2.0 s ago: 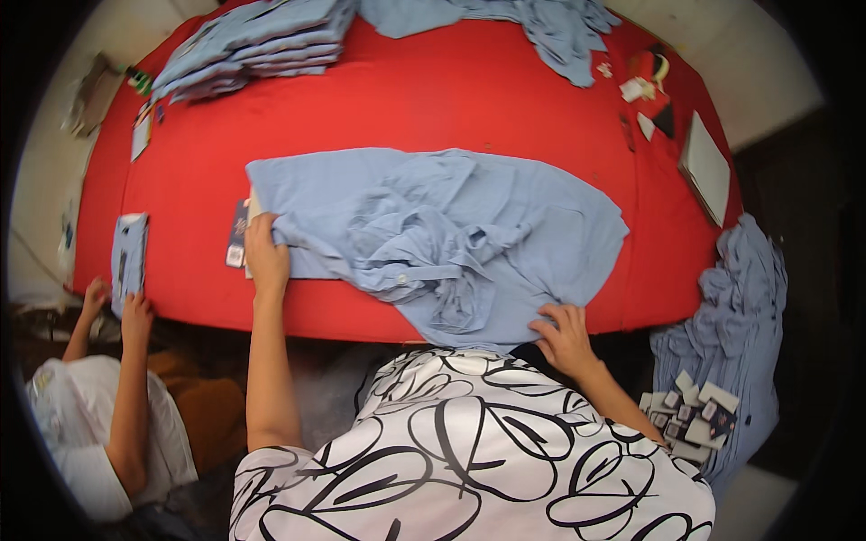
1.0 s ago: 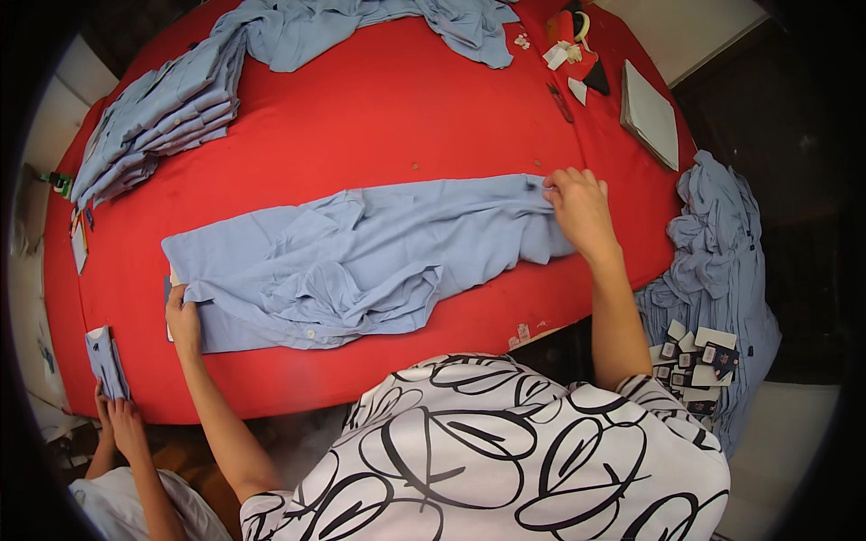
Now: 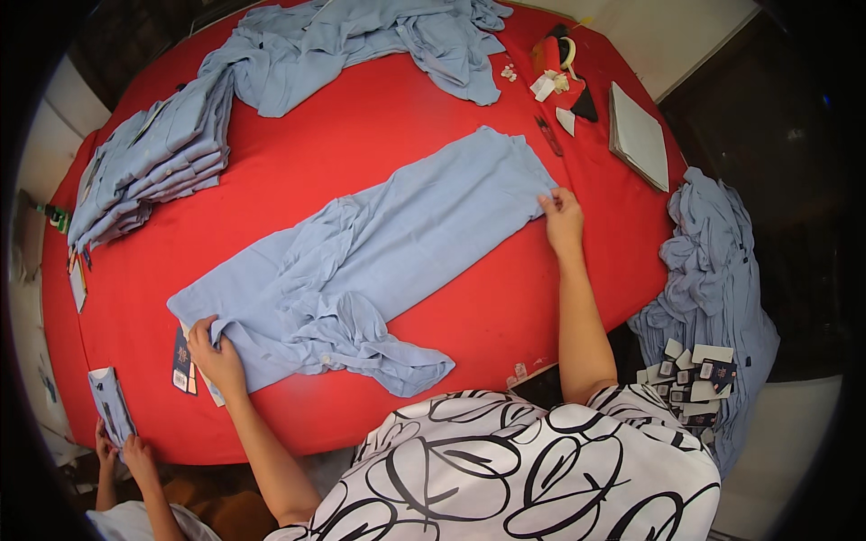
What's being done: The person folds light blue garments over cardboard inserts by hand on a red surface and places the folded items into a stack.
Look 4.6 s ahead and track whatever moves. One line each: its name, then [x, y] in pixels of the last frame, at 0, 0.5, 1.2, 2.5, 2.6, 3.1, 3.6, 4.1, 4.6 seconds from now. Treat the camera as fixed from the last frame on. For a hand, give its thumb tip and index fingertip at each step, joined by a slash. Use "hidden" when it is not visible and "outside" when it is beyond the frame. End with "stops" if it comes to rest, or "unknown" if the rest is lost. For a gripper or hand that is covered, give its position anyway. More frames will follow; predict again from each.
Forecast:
light blue shirt with hang tag: [363, 264] [362, 265] [354, 277] [295, 278] [299, 290] [327, 278] [332, 274] [300, 296] [336, 275]
left hand: [217, 335]/[211, 319] [216, 336]/[212, 326] [213, 331]/[206, 321] [211, 305]/[204, 305] [209, 310]/[203, 308] [209, 325]/[205, 312] [214, 326]/[209, 311] [209, 328]/[200, 312] [316, 286]/[284, 261]
right hand: [541, 198]/[548, 197] [543, 199]/[553, 194] [502, 184]/[503, 166] [270, 106]/[262, 102] [295, 144]/[282, 137] [400, 274]/[382, 242] [320, 350]/[306, 347] [321, 317]/[298, 290] [538, 203]/[557, 187]

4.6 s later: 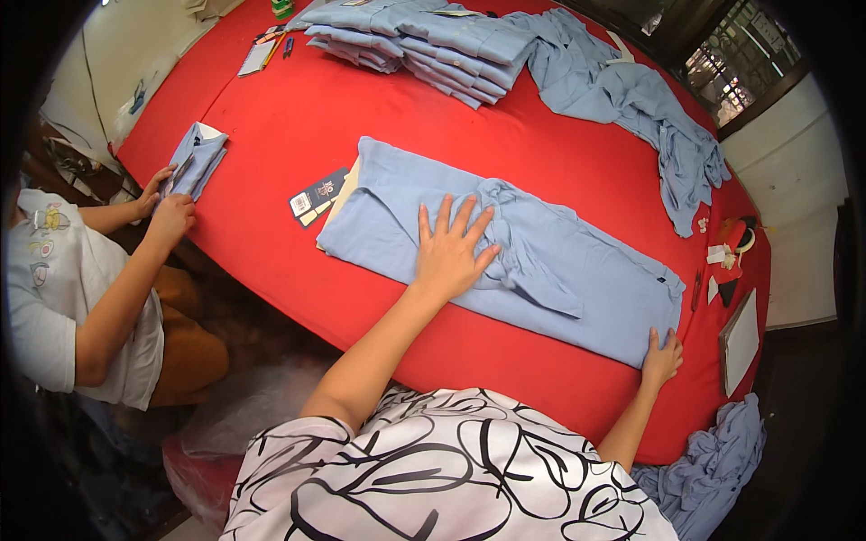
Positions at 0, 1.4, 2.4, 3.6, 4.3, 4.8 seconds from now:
light blue shirt with hang tag: [498, 254] [490, 247] [408, 218] [566, 301] [592, 302] [570, 299]
left hand: [496, 248]/[491, 210] [574, 284]/[585, 271] [355, 183]/[340, 173] [510, 315]/[496, 310] [598, 241]/[595, 241] [510, 325]/[505, 305]
right hand: [655, 332]/[672, 332] [609, 294]/[611, 294] [522, 265]/[516, 251] [587, 367]/[594, 376] [676, 297]/[669, 304] [594, 374]/[600, 362]

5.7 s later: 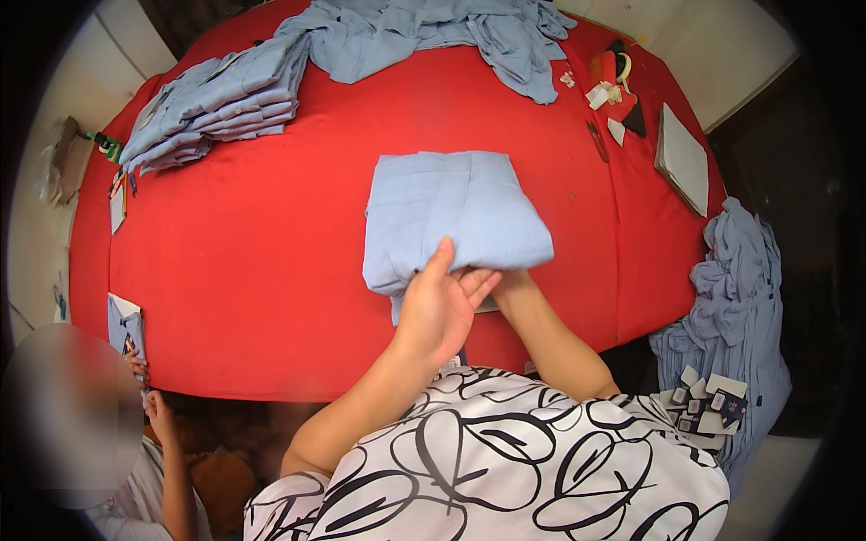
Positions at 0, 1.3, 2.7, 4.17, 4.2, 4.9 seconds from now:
light blue shirt with hang tag: [453, 219] [461, 239] [466, 234] [485, 253] stops
left hand: [448, 235]/[468, 231] [384, 197]/[373, 200] [416, 301]/[392, 301] [445, 174]/[438, 159] [463, 173]/[453, 157] [511, 186]/[504, 171]
right hand: [507, 204]/[468, 199] [426, 219]/[426, 170] [527, 283]/[545, 280] [541, 164]/[538, 173] [541, 167]/[540, 178] [535, 160]/[527, 168]

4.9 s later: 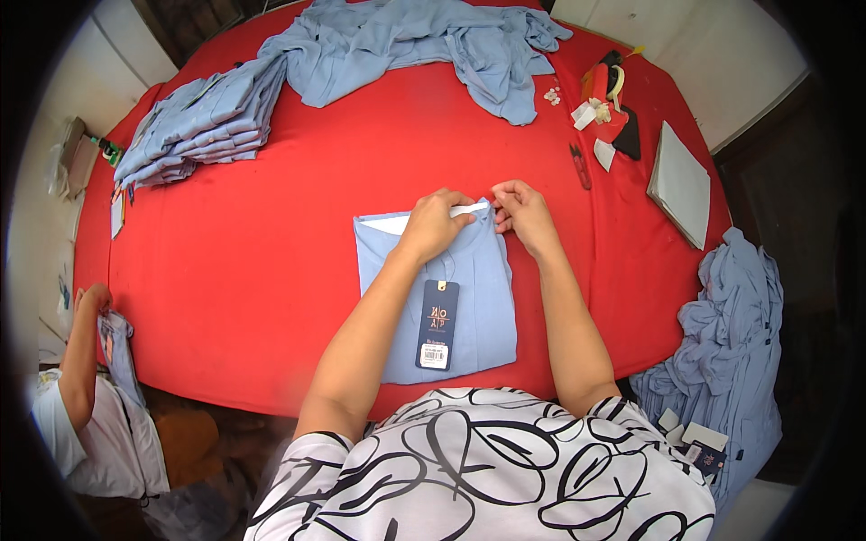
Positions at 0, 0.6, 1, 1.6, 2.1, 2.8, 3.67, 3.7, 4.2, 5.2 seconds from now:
light blue shirt with hang tag: [440, 291] [441, 292] [439, 295] [437, 294] [437, 295] [438, 293] [181, 247] [178, 246] [191, 259] [166, 250]
light blue shirt with hang tag: [345, 57] [345, 57] [345, 57] [345, 57] [345, 57] [345, 57] [345, 57] [345, 57] [345, 57] [417, 291]
left hand: [470, 217]/[465, 200] [465, 210]/[467, 200] [377, 235]/[379, 217] [387, 269]/[376, 269] [393, 279]/[384, 263] [370, 238]/[357, 206] [145, 212]/[152, 198] [138, 207]/[144, 193] [157, 224]/[158, 213] [351, 291]/[338, 279]
right hand: [498, 189]/[489, 197] [478, 206]/[478, 203] [474, 209]/[474, 207] [472, 260]/[480, 253] [454, 274]/[465, 276] [493, 221]/[494, 191] [215, 206]/[211, 185] [203, 204]/[200, 183] [262, 154]/[259, 164] [416, 257]/[411, 240]

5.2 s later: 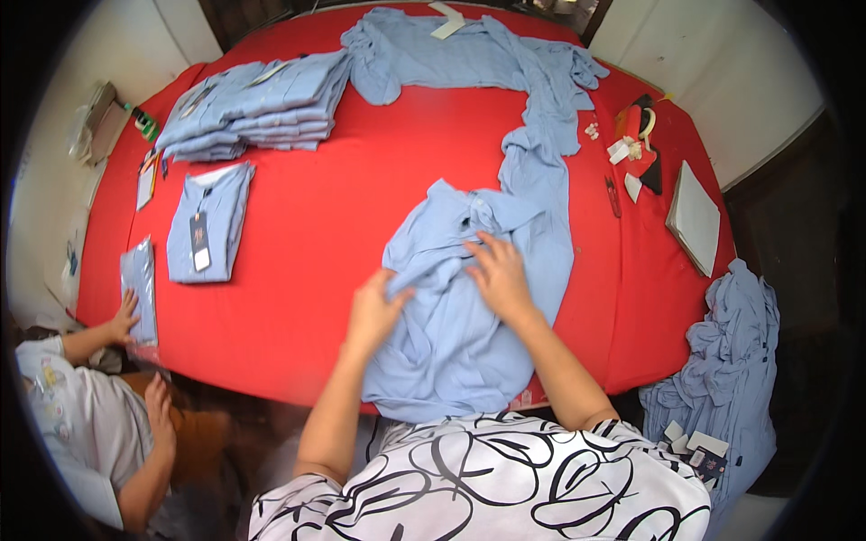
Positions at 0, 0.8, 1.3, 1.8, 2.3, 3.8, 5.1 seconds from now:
light blue shirt with hang tag: [460, 298] [464, 332] [467, 272] [452, 106] [449, 288] [438, 251] [456, 285]
left hand: [410, 289]/[396, 278] [374, 360]/[336, 347] [218, 257]/[237, 236] [169, 267]/[157, 232] [279, 449]/[271, 436] [301, 158]/[290, 157] [269, 368]/[254, 366]
right hand: [475, 263]/[473, 248] [496, 294]/[485, 281] [621, 169]/[611, 158] [736, 236]/[733, 206] [602, 322]/[601, 309] [567, 130]/[575, 124] [600, 393]/[610, 381]

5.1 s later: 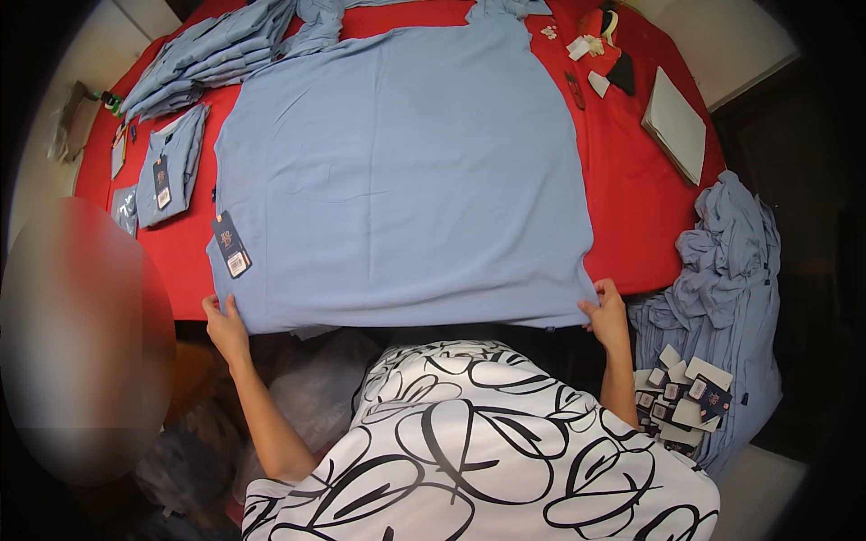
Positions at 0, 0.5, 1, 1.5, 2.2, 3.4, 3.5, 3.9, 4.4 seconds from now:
light blue shirt with hang tag: [403, 183] [388, 175] [409, 172] [396, 162] [374, 191] [374, 191] [374, 191] [390, 169] [359, 203]
cardboard insert sheet: [675, 124] [675, 124] [675, 112] [678, 122] [277, 160] [268, 192] [268, 194] [273, 187] [273, 187]
left hand: [228, 296]/[215, 297] [276, 253]/[255, 230] [226, 262]/[200, 247] [215, 275]/[201, 244] [235, 213]/[226, 202] [282, 189]/[249, 176] [284, 191]/[249, 177] [286, 191]/[251, 176] [272, 204]/[244, 188]
right hand: [580, 303]/[591, 290] [545, 219]/[563, 191] [633, 116]/[657, 112] [651, 116]/[659, 120] [361, 89]/[347, 80] [316, 128]/[306, 124] [318, 131]/[308, 123] [336, 51]/[332, 32] [256, 179]/[249, 156]

